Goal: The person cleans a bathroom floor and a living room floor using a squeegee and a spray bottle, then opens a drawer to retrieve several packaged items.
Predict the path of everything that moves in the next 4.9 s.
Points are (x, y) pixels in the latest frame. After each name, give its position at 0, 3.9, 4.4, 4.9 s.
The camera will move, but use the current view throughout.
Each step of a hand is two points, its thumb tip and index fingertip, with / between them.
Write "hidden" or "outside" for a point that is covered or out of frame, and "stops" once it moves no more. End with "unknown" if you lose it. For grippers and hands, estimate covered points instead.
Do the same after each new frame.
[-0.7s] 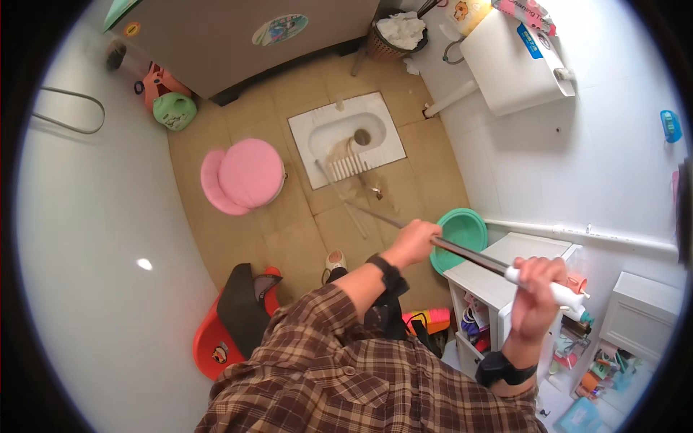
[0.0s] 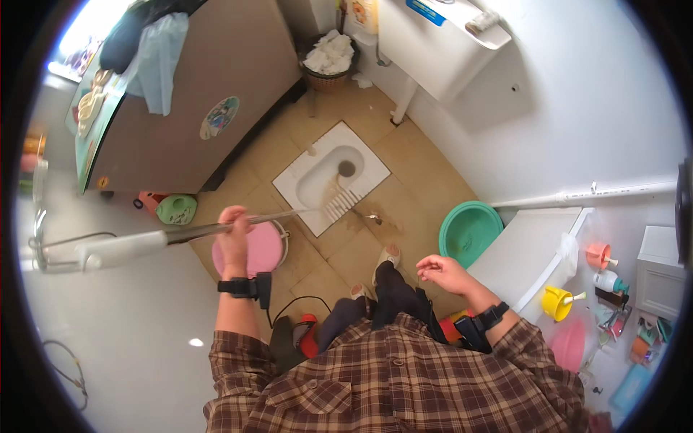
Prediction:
floor squeegee with metal pole and white grip: (211, 229) (191, 203) (189, 200) (197, 205)
small white scrap of litter: (375, 219) (371, 200) (346, 32) hidden
left hand: (239, 215)/(241, 210) (147, 207)/(150, 206) (173, 203)/(175, 199) (193, 194)/(195, 191)
right hand: (418, 269)/(411, 265) (365, 203)/(366, 203) (328, 49)/(334, 48) (332, 234)/(333, 237)

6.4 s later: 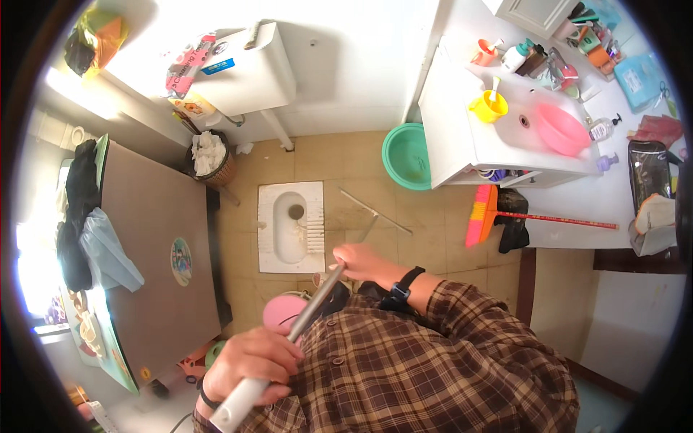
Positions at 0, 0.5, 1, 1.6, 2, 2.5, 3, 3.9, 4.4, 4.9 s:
floor squeegee with metal pole and white grip: (325, 289) (353, 290) (331, 306) (251, 317) (276, 317) (244, 314) (335, 263) (275, 330) (240, 232) (237, 146)
left hand: (288, 391)/(282, 377) (314, 367)/(328, 357) (304, 354)/(303, 350) (233, 367)/(231, 365) (245, 366)/(243, 362) (225, 364)/(223, 362) (228, 365)/(223, 353) (260, 357)/(249, 335) (238, 210)/(236, 212) (229, 127)/(226, 130)
right hand: (336, 260)/(336, 258) (352, 274)/(357, 273) (342, 285)/(343, 285) (263, 295)/(265, 295) (293, 292)/(295, 294) (252, 295)/(253, 296) (306, 262)/(305, 260) (290, 289)/(290, 288) (403, 247)/(400, 243) (467, 283)/(466, 282)

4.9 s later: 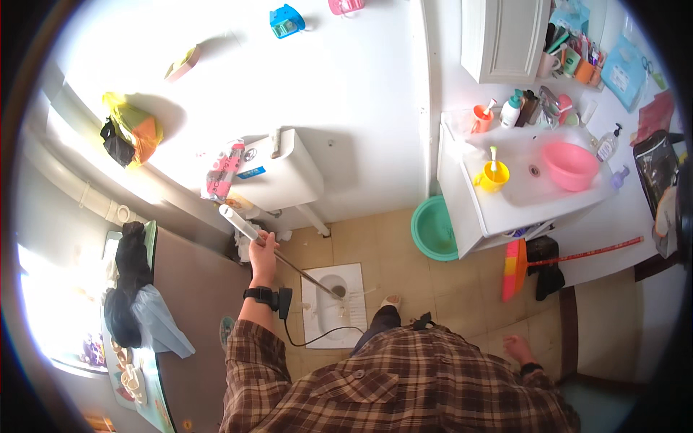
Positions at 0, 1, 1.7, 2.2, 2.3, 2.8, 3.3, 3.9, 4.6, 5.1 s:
floor squeegee with metal pole and white grip: (275, 252) (273, 209) (273, 220) (273, 220) (273, 220) hidden hidden hidden hidden hidden
left hand: (266, 233)/(264, 236) (266, 192)/(261, 193) (323, 268)/(324, 267) (353, 256)/(353, 258) (362, 262)/(362, 263) (439, 289)/(439, 290) (492, 294)/(489, 295) (566, 279)/(563, 279) (578, 306)/(574, 306) (587, 288)/(585, 289)
right hand: (498, 339)/(497, 338) (479, 346)/(477, 343) (458, 354)/(455, 361) (448, 389)/(446, 390) (447, 401)/(448, 399) (457, 416)/(459, 413) (492, 421)/(491, 418) (519, 426)/(515, 425) (621, 352)/(621, 348) (627, 350)/(624, 354)

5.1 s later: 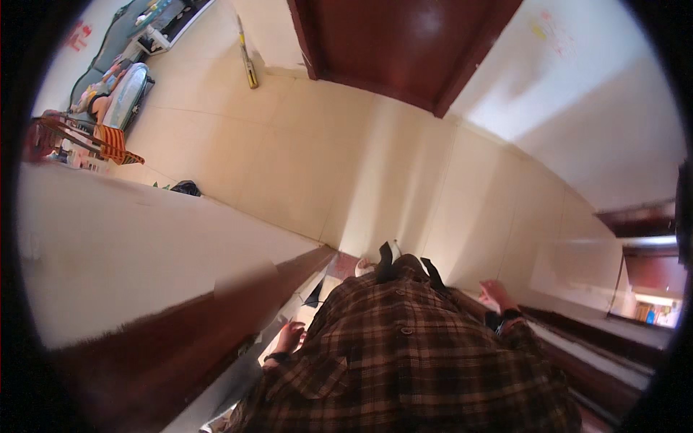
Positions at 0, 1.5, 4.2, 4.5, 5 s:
yellow sponge mop: (244, 45) (244, 45) (206, 43) (206, 38) (205, 12)
left hand: (298, 327)/(300, 325) (242, 189)/(245, 191) (142, 63)/(144, 64) (150, 50)/(152, 50) (138, 61)/(139, 63)
right hand: (472, 285)/(473, 288) (378, 71)/(379, 74) (188, 28)/(190, 29) (193, 23)/(194, 24) outside

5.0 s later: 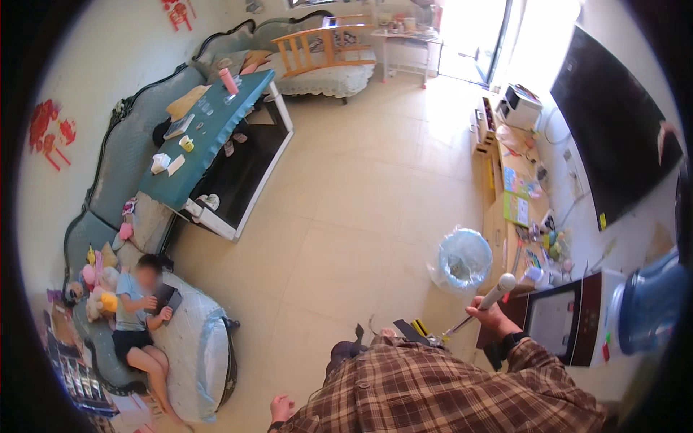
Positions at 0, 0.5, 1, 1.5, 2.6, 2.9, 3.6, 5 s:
yellow sponge mop: (461, 324) (425, 245) (397, 228) (373, 157) (376, 139) (376, 139) (376, 139) (383, 127)
left hand: (283, 395)/(281, 391) (260, 325)/(261, 326) (259, 248)/(261, 248) (349, 116)/(348, 97) (400, 103)/(398, 103) (395, 97)/(393, 98) (389, 96)/(386, 99) (396, 96)/(399, 91)
right hand: (461, 308)/(468, 310) (418, 241)/(422, 243) (384, 222)/(390, 222) (361, 147)/(366, 148) (385, 294)/(384, 298) (388, 278)/(386, 278) (395, 281)/(391, 283) (443, 239)/(439, 248)

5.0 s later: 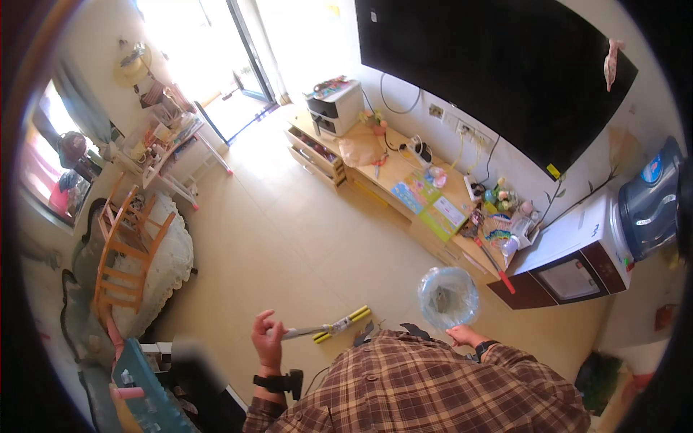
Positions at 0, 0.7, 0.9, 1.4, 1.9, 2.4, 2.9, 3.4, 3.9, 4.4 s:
yellow sponge mop: (290, 333) (276, 327) (243, 320) (194, 264) (194, 229) (199, 220) (200, 132) (240, 101) (251, 110) (266, 146)
left hand: (274, 322)/(267, 312) (248, 317)/(244, 314) (208, 301)/(204, 297) (159, 243)/(161, 244) (166, 210)/(165, 213) (182, 196)/(181, 197) (195, 103)/(193, 106) (231, 81)/(228, 82) (245, 98)/(244, 98) (254, 134)/(256, 136)
right hand: (438, 330)/(442, 337) (406, 299)/(405, 297) (395, 273)/(394, 272) (340, 179)/(338, 180) (325, 180)/(324, 182) (307, 153)/(307, 156) (294, 129)/(294, 131) (248, 78)/(248, 86) (233, 88)/(240, 93) (241, 125)/(249, 126)

